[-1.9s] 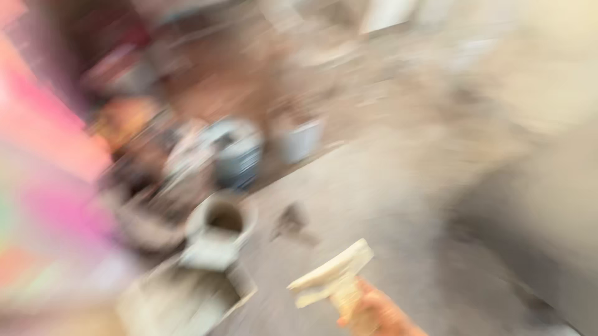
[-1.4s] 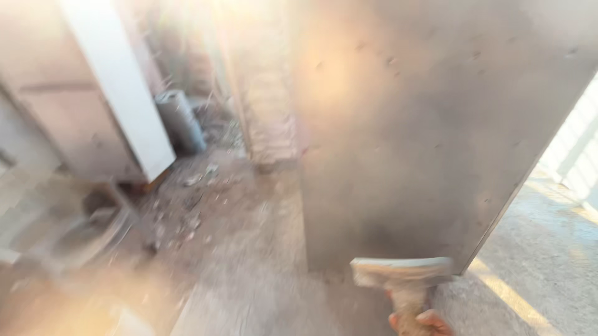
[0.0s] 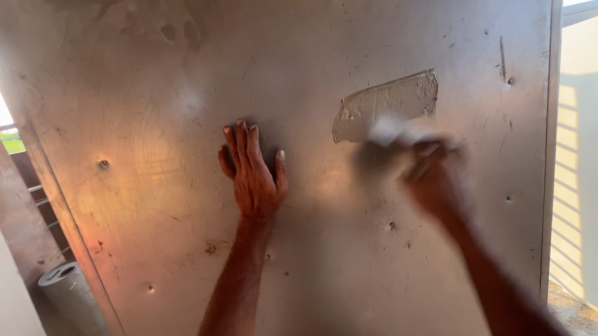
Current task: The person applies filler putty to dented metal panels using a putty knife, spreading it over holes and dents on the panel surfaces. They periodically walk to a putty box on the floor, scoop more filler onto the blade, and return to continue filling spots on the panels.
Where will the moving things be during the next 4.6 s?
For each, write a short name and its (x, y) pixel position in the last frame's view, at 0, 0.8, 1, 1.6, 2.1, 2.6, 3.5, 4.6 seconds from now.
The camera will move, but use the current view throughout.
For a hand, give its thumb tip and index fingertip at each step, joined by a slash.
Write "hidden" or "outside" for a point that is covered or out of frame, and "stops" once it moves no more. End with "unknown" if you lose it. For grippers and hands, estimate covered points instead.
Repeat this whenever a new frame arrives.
wide putty knife: (404, 139) (355, 185) (503, 138) (491, 118) (486, 117) (530, 218) (462, 245) (406, 222)
left hand: (281, 154)/(254, 128) (284, 153)/(254, 132) (295, 156)/(270, 135) (312, 156)/(281, 136) (312, 158)/(277, 138) (332, 208)/(304, 184) (332, 223)/(307, 201) (296, 226)/(266, 204)
right hand: (415, 155)/(416, 138) (377, 184)/(376, 159) (502, 133)/(495, 134) (502, 112)/(495, 95) (488, 108)/(480, 97) (525, 220)/(531, 196) (465, 259)/(458, 242) (402, 250)/(407, 234)

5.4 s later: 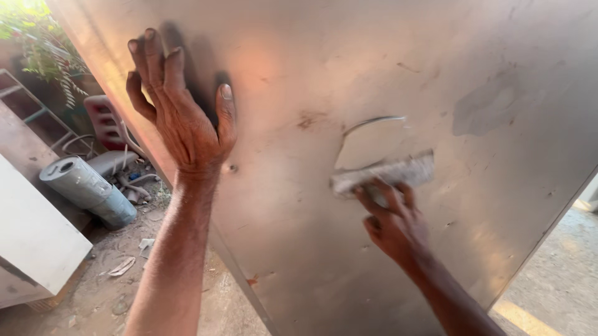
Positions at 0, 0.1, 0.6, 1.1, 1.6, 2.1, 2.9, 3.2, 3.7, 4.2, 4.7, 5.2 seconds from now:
wide putty knife: (383, 177) (404, 172) (358, 155) outside outside (315, 44) outside outside (358, 87) (295, 133) (282, 150) (393, 241)
left hand: (225, 77)/(175, 45) (229, 84)/(177, 47) (242, 96)/(189, 55) (224, 53)/(186, 17) (214, 38)/(182, 11) (140, 34)/(110, 13) (113, 49)/(72, 19) (130, 45)/(92, 21) (125, 51)/(86, 30) (169, 80)/(137, 60) (178, 101)/(155, 82) (227, 156)/(184, 138)
right hand: (374, 203)/(362, 173) (399, 190)/(403, 153) (358, 190)/(367, 167) (445, 48)/outside outside (319, 55)/(307, 25) outside/(193, 6) outside/(217, 3) (379, 134)/(346, 123) (311, 173)/(282, 167) (314, 188)/(280, 178) (387, 276)/(371, 261)

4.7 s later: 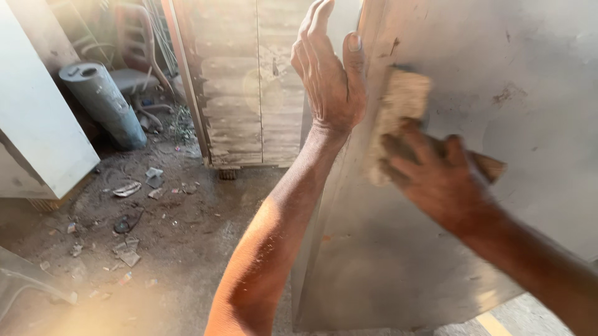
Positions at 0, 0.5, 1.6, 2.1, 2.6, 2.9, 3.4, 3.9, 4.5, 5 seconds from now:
wide putty knife: (404, 126) (465, 246) (443, 248) (397, 291) (505, 252) (490, 267) (459, 254) (540, 283) (581, 259) (529, 260)
left hand: (353, 40)/(325, 9) (353, 116)/(321, 84) (335, 212)/(326, 169) (332, 201)/(326, 164) (286, 176)/(265, 167) (417, 220)/(421, 209) (474, 227)/(504, 210) (463, 222)/(484, 199) (468, 227)/(492, 196) (471, 222)/(503, 199)
right hand: (427, 176)/(392, 154) (449, 277)/(438, 259) (424, 265)/(434, 248) (393, 298)/(398, 281) (486, 271)/(487, 248) (482, 276)/(482, 256) (443, 273)/(456, 247) (530, 288)/(539, 274) (567, 263)/(577, 250) (521, 272)/(529, 252)

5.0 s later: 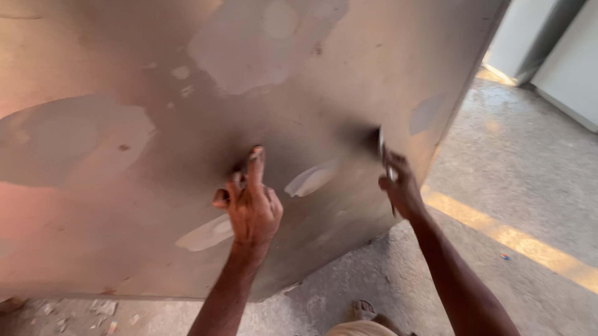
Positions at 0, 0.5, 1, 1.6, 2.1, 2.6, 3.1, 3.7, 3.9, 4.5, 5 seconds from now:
wide putty knife: (385, 161) (323, 169) (372, 172) (327, 193) (326, 214) (256, 238) (184, 224) (172, 230) (186, 224) (306, 234) (408, 248)
left hand: (255, 184)/(254, 152) (228, 206)/(212, 180) (229, 219)/(203, 194) (226, 214)/(198, 196) (191, 246)/(156, 231) (80, 256)/outside (94, 235)/(6, 245) (102, 226)/(7, 232) (102, 228)/(9, 233) (111, 223)/(70, 214) (39, 274)/(32, 265)
right hand: (381, 177)/(383, 152) (322, 182)/(303, 183) (359, 185)/(345, 175) (319, 216)/(303, 201) (320, 232)/(304, 218) (263, 266)/(242, 260) (207, 239)/(188, 234) (195, 254)/(177, 246) (208, 246)/(193, 238) (316, 268)/(294, 251) (409, 262)/(411, 237)

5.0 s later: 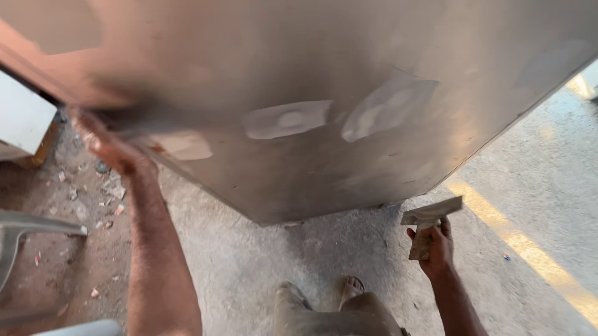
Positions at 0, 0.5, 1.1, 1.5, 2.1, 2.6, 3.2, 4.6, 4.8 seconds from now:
wide putty knife: (430, 217) (404, 158) (416, 128) (403, 165) (465, 132) (444, 135) (328, 155) (254, 170) (221, 160)
left hand: (83, 119)/(71, 113) (176, 180)/(160, 179) (307, 156)/(294, 143) (354, 156)/(349, 140) (352, 153)/(346, 139) (355, 156)/(349, 142) (261, 162)/(245, 151) (221, 176)/(182, 177) (221, 175)/(181, 178)
right hand: (426, 229)/(436, 208) (383, 174)/(380, 162) (400, 142)/(414, 133) (398, 169)/(407, 152) (456, 140)/(464, 126) (439, 145)/(448, 128) (316, 172)/(310, 160) (253, 192)/(241, 183) (246, 180)/(237, 174)

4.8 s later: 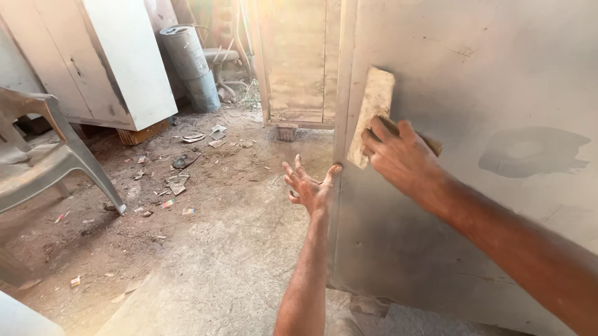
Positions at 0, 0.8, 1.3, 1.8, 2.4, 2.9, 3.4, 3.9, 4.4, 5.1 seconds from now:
wide putty knife: (374, 119) (580, 290) outside outside (510, 298) outside outside (504, 315) (466, 292) (393, 269)
left hand: (345, 161)/(292, 150) (361, 186)/(328, 174) (479, 277)/(483, 261) (470, 284)/(475, 263) (468, 284)/(480, 263) (485, 300)/(496, 280) (487, 308)/(502, 285) (473, 264)/(490, 245) (380, 252)/(386, 221) (371, 239)/(371, 207)
right hand: (393, 162)/(383, 150) (554, 310)/(552, 286) (573, 314)/(575, 292) (597, 326)/outside (508, 319)/(517, 294) outside outside outside/(491, 311) (449, 299)/(453, 276) (387, 287)/(391, 260)

